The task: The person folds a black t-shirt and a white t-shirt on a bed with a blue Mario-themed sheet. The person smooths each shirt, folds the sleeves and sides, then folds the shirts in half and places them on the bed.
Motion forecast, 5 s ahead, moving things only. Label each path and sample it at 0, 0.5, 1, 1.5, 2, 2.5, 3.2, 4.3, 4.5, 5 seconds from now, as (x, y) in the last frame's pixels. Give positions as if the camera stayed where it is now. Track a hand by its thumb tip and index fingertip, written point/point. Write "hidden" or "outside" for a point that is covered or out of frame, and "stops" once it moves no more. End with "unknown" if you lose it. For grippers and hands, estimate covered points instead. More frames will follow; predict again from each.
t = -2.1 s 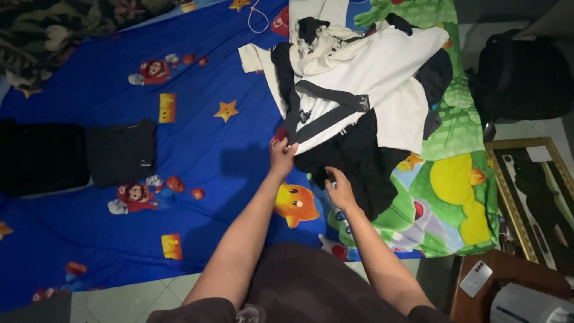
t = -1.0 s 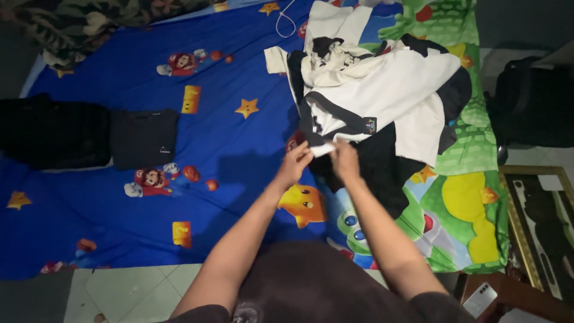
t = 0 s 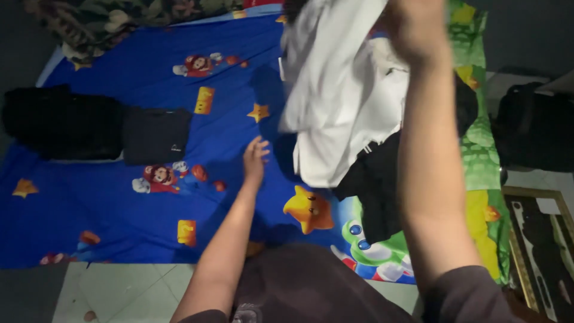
white long-sleeved shirt with black collar: (336, 90) (310, 135) (314, 144) (301, 129) (203, 95) (211, 132) (233, 158) (230, 140) stops
left hand: (258, 144)/(261, 138) (275, 163)/(253, 133) (277, 152)/(278, 131) (250, 100)/(254, 83) (102, 45)/(77, 17) (175, 111)/(155, 90) (212, 147)/(209, 144) (180, 113)/(165, 114) (172, 98)/(159, 102) (167, 96)/(165, 100)
right hand: outside (313, 128)/(301, 121) (332, 141)/(321, 134) (327, 119)/(347, 101) (278, 74)/(265, 44) (286, 108)/(286, 100) (314, 139)/(312, 133) (316, 131)/(319, 113) (327, 124)/(324, 115) (326, 138)/(324, 129)

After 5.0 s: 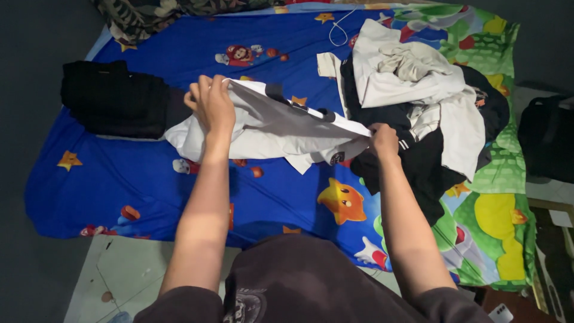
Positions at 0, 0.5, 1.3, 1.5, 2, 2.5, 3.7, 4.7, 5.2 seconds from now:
white long-sleeved shirt with black collar: (278, 128) (280, 129) (304, 114) (307, 115) (318, 146) (329, 207) (281, 145) (272, 156) (269, 152)
left hand: (228, 81)/(225, 85) (220, 84)/(220, 87) (204, 62)/(209, 70) (207, 58)/(214, 66) (204, 91)/(213, 87) (187, 175)/(197, 147) (186, 51)/(193, 56) (230, 95)/(227, 99) (232, 107)/(230, 110)
right hand: (370, 138)/(368, 129) (360, 142)/(363, 131) (412, 90)/(409, 91) (434, 89)/(431, 89) (468, 132)/(465, 130) (498, 208)/(487, 198) (409, 92)/(409, 94) (336, 117)/(338, 118) (322, 122)/(325, 125)

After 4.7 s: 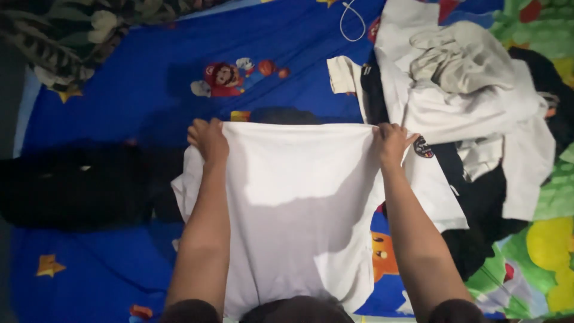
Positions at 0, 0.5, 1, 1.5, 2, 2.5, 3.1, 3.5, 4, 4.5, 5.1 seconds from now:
white long-sleeved shirt with black collar: (298, 206) (292, 194) (292, 195) (285, 198) (289, 208) (302, 216) (312, 229) (321, 239) (305, 204) (322, 211) (310, 216)
left hand: (221, 123)/(218, 128) (227, 124)/(225, 127) (229, 128)/(224, 126) (268, 203)/(259, 180) (259, 232)/(257, 211) (298, 251)/(295, 229) (344, 268)/(338, 247) (360, 233)/(359, 211) (374, 177)/(375, 148) (383, 151)/(376, 147) (306, 171)/(298, 160)
right hand: (376, 128)/(378, 127) (353, 125)/(358, 128) (348, 131)/(356, 122) (310, 205)/(313, 184) (346, 230)/(351, 215) (426, 231)/(452, 234) (438, 224)/(447, 224) outside outside (509, 137)/(514, 132) (347, 177)/(343, 163)

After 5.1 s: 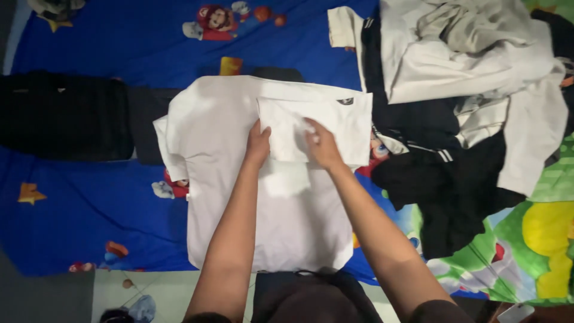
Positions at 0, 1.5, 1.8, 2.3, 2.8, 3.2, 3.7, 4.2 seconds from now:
left hand: (272, 126)/(266, 115) (291, 132)/(289, 122) (308, 137)/(313, 124) (306, 151)/(307, 123) (308, 151)/(307, 126) (303, 154)/(302, 121) (239, 156)/(232, 138) (199, 165)/(185, 159)
right hand: (307, 132)/(306, 119) (331, 134)/(338, 121) (331, 147)/(343, 130) (323, 143)/(330, 119) (307, 142)/(321, 122) (304, 140)/(318, 117) (301, 164)/(309, 140) (300, 205)/(310, 183)

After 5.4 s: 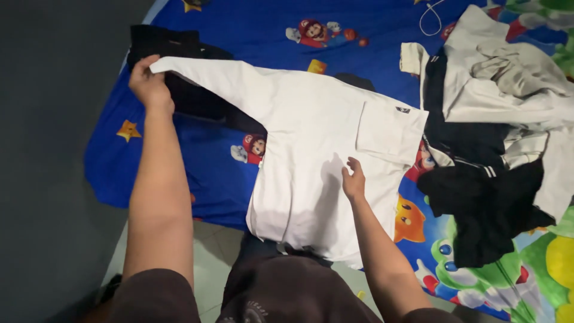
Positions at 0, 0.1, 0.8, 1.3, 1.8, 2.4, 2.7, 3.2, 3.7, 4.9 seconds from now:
white long-sleeved shirt with black collar: (323, 161) (327, 162) (339, 152) (337, 164) (335, 156) (337, 155) (339, 153) (337, 152) (339, 145) (342, 148)
left hand: (165, 68)/(156, 58) (179, 61)/(164, 57) (302, 91)/(302, 93) (296, 109)/(298, 84) (301, 93)/(293, 73) (290, 83)/(293, 71) (310, 88)/(319, 76) (320, 124)/(321, 99) (308, 96)/(309, 89) (313, 121)/(315, 108)
right hand: (344, 168)/(348, 157) (336, 160)/(339, 150) (316, 98)/(324, 87) (370, 133)/(376, 130) (386, 144)/(389, 142) (392, 144)/(394, 147) (392, 141)/(398, 142) (391, 143)/(401, 140) (313, 117)/(315, 107) (310, 120)/(322, 109)

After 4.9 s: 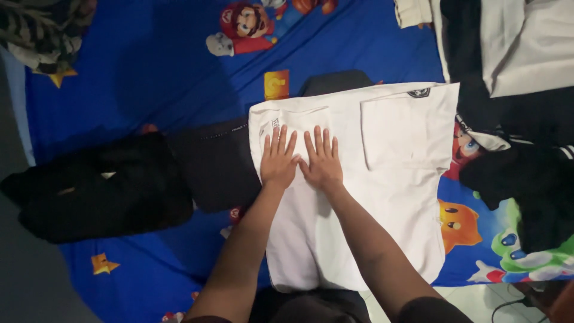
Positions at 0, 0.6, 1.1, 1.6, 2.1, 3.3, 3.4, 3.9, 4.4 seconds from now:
white long-sleeved shirt with black collar: (350, 184) (348, 195) (342, 180) (352, 177) (347, 194) (341, 198) (343, 201) (339, 201) (350, 194)
left hand: (300, 156)/(295, 133) (306, 160)/(305, 133) (403, 151)/(433, 144) (434, 143)/(435, 145) (408, 149)/(411, 149) (370, 169)/(359, 142) (374, 174)/(368, 146) (389, 252)/(392, 233) (389, 258)/(389, 225)
right hand: (296, 160)/(305, 133) (371, 180)/(377, 159) (421, 229)/(434, 220) (422, 253)/(428, 246) (407, 287)/(412, 279) (372, 307)/(374, 302) (373, 310)/(376, 301) (405, 301)/(409, 305) (402, 296)/(404, 297)

